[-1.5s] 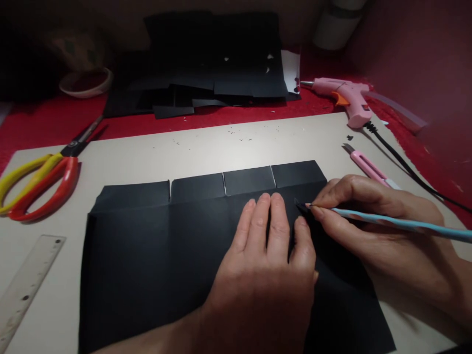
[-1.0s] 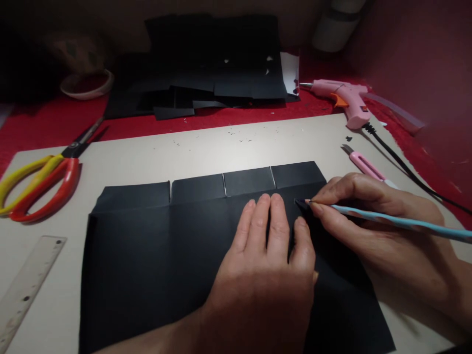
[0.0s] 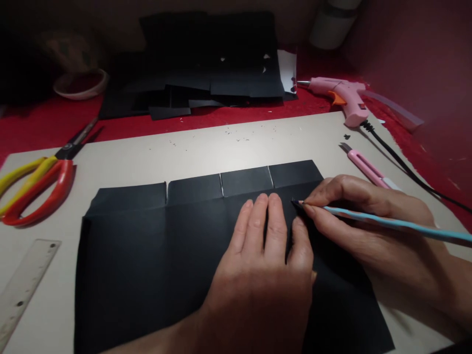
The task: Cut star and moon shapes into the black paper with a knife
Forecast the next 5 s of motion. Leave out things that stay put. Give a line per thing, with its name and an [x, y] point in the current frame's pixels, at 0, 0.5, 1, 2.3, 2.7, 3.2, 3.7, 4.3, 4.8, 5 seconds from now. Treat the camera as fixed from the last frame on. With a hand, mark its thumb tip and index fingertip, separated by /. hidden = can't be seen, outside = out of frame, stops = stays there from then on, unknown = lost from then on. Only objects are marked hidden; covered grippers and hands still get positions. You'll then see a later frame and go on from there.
light blue pencil: [392, 223] [392, 217] [392, 217] [384, 227] [384, 227] [384, 221] [384, 224] [387, 217] stops
left hand: [311, 257]/[299, 219] [310, 254]/[299, 220] [310, 257]/[300, 221] [305, 247]/[299, 219] [306, 249]/[301, 221] [303, 247]/[300, 219] [303, 247]/[300, 219] [308, 253]/[299, 220] stops
right hand: [310, 207]/[314, 220] [317, 202]/[318, 213] [320, 204]/[320, 214] [311, 209]/[313, 222] [311, 207]/[314, 222] [310, 207]/[316, 217] [312, 207]/[312, 218] [318, 207]/[320, 216] [313, 203]/[315, 211] [315, 205]/[317, 214]

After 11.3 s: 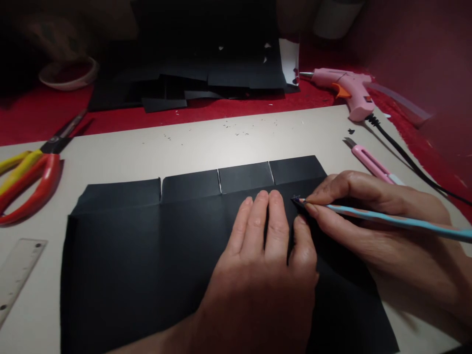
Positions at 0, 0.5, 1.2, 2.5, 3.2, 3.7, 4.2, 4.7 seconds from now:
light blue pencil: [392, 220] [392, 219] [393, 216] [406, 217] [428, 240] [415, 199] stops
right hand: [307, 205]/[310, 214] [309, 205]/[314, 217] [320, 206]/[323, 216] [317, 200]/[322, 210] [345, 174]/[330, 168] [369, 149]/[334, 128] [394, 139]/[367, 141] [351, 168]/[337, 161]

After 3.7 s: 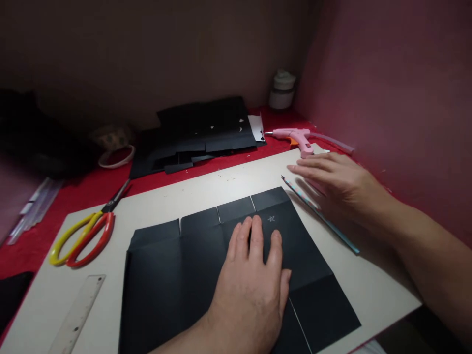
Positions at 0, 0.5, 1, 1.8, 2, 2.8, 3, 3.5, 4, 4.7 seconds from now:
light blue pencil: [320, 214] [320, 214] [320, 214] [321, 201] [384, 206] [358, 238] [363, 229] [385, 209] [358, 201] [338, 207]
left hand: [284, 263]/[277, 235] [281, 260]/[276, 233] [282, 262]/[276, 232] [282, 262]/[276, 232] [283, 263]/[275, 234] [286, 274]/[277, 231] [299, 274]/[286, 227] [302, 266]/[292, 221] [307, 268]/[294, 220] [309, 270]/[293, 222]
right hand: [309, 180]/[286, 170] [322, 172]/[311, 173] [305, 192]/[299, 188] [310, 194]/[295, 189] [336, 179]/[319, 169] [289, 209]/[280, 207] [290, 209]/[284, 214] [290, 202]/[293, 204] [292, 208]/[298, 212] [290, 209]/[295, 216]

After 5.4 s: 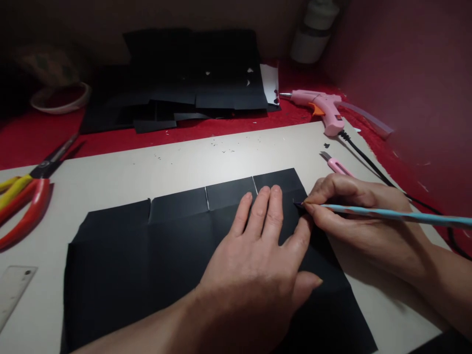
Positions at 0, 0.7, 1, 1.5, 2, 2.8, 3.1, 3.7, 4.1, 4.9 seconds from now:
light blue pencil: [391, 213] [390, 210] [390, 212] [387, 212] [387, 212] [388, 215] [389, 214] [390, 213] [404, 203] [461, 220]
left hand: [317, 275]/[303, 214] [316, 273]/[304, 215] [317, 274]/[305, 216] [316, 273]/[305, 216] [317, 275]/[305, 218] [317, 274]/[304, 216] [314, 273]/[305, 215] [316, 272]/[307, 214] [317, 272]/[308, 216] [316, 319]/[310, 264]
right hand: [307, 205]/[313, 214] [309, 201]/[313, 209] [308, 202]/[316, 213] [311, 203]/[317, 212] [312, 204]/[316, 212] [307, 204]/[311, 212] [311, 205]/[314, 214] [314, 204]/[318, 213] [318, 196]/[329, 205] [311, 193]/[312, 201]

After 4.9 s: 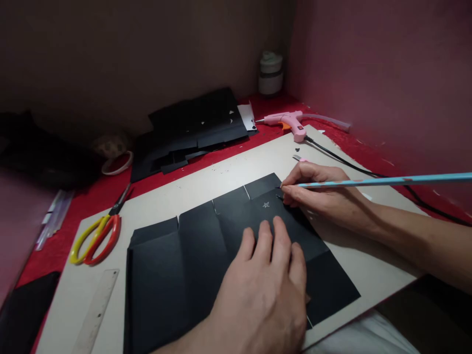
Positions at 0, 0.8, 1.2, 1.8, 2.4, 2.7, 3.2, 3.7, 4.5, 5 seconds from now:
light blue pencil: [376, 181] [362, 204] [351, 210] [345, 209] [345, 206] [344, 206] [341, 208] [337, 208] stops
left hand: [309, 283]/[298, 242] [280, 256]/[289, 232] [287, 254]/[290, 233] [286, 250]/[290, 232] [286, 253]/[290, 233] [284, 254]/[290, 235] [284, 252]/[292, 235] [287, 255]/[292, 234] stops
right hand: [284, 188]/[285, 193] [292, 207]/[292, 210] [292, 207]/[296, 215] [293, 207]/[295, 213] [290, 204]/[296, 212] [290, 203]/[297, 212] [290, 207]/[294, 214] stops

